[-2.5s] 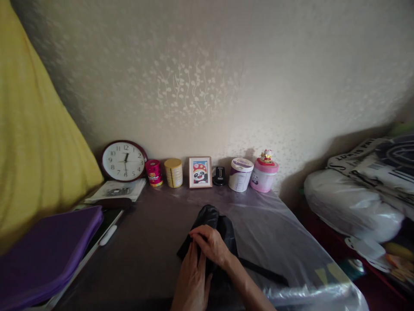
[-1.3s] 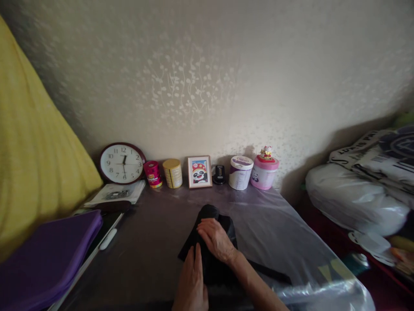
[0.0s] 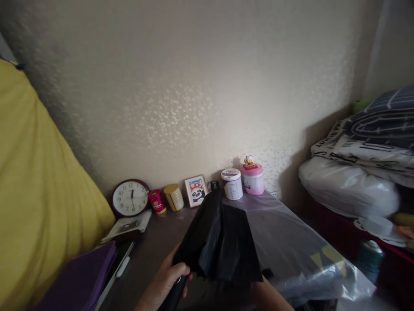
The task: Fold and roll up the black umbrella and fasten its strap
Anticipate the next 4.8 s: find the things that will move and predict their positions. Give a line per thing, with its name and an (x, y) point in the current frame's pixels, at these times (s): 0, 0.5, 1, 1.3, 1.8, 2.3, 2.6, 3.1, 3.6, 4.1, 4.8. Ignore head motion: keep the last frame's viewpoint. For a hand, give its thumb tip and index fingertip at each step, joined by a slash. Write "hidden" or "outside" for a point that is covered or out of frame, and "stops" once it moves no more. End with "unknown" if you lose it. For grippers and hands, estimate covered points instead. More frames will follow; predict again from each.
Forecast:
black folding umbrella: (207, 242) (205, 251) (211, 255) (211, 255) (211, 255) (209, 257) (208, 258) (206, 257) stops
left hand: (189, 267)/(191, 242) (197, 277)/(192, 256) (199, 286)/(192, 253) (200, 287)/(192, 255) (200, 288)/(191, 257) (200, 291)/(192, 258) (199, 290)/(194, 261) (195, 291)/(191, 270) (199, 271)/(196, 251) (204, 275)/(200, 254) (203, 273)/(199, 254)

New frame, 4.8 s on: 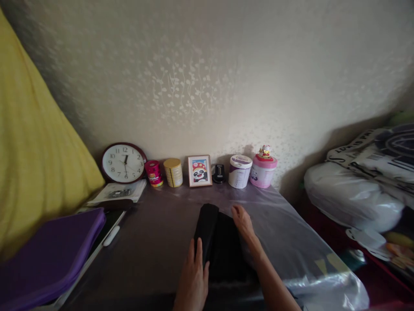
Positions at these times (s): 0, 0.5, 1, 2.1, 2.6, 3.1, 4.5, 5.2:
left hand: (203, 260)/(200, 240) (205, 260)/(199, 240) (198, 278)/(195, 242) (198, 273)/(193, 252) (197, 275)/(197, 249) (197, 278)/(193, 250) stops
right hand: (232, 209)/(230, 207) (235, 234)/(235, 229) unknown

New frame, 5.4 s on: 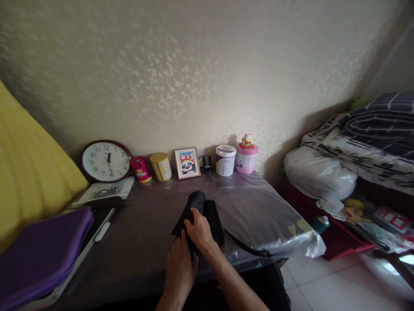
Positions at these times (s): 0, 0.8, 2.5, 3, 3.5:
right hand: (188, 220)/(190, 209) (182, 219)/(180, 226) (223, 202)/(219, 202) (213, 206)/(209, 203) (207, 210)/(203, 206)

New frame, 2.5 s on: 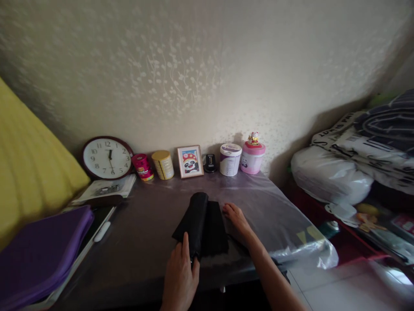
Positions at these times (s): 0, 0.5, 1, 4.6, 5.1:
right hand: (227, 205)/(223, 205) (217, 209)/(212, 205) (210, 212)/(206, 208) (195, 200)/(206, 190) (199, 199)/(207, 191)

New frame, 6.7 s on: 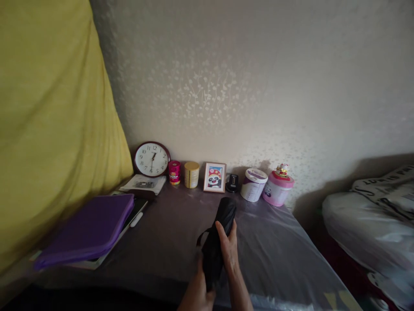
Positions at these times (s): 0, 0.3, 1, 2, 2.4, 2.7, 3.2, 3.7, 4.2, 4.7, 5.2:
black folding umbrella: (217, 242) (217, 246) (217, 253) (212, 244) (210, 247) (209, 243) (207, 243) (203, 249) (205, 247) (204, 245) (208, 245)
left hand: (219, 286)/(210, 251) (222, 290)/(216, 258) outside/(223, 281) (203, 270)/(204, 240) (200, 269)/(206, 248) (200, 267)/(206, 248) (201, 266)/(202, 243) (192, 274)/(192, 248) (187, 283)/(197, 252) (178, 283)/(196, 251) (179, 282)/(196, 252)
right hand: (219, 222)/(229, 214) (223, 224)/(223, 220) (224, 229)/(224, 224) (214, 240)/(222, 226) (216, 244)/(213, 244) (211, 246)/(208, 248) (207, 234)/(206, 236) (213, 232)/(210, 229) (202, 238)/(198, 235) (204, 237)/(200, 238) (237, 238)/(234, 243)

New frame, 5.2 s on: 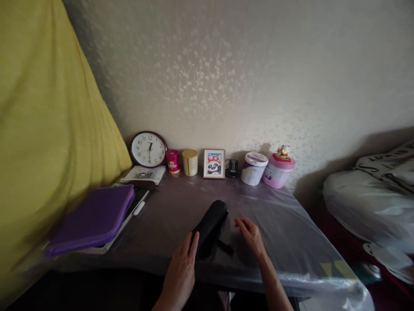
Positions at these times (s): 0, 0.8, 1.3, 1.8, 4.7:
black folding umbrella: (210, 228) (204, 228) (203, 227) (198, 222) (220, 224)
left hand: (183, 262)/(198, 235) (184, 252)/(189, 229) (176, 252)/(188, 226) (170, 243)/(180, 215) (205, 251)/(205, 232)
right hand: (238, 220)/(235, 225) (239, 224)/(236, 228) (239, 225)/(236, 229) (240, 224)/(237, 231) (269, 234)/(265, 233)

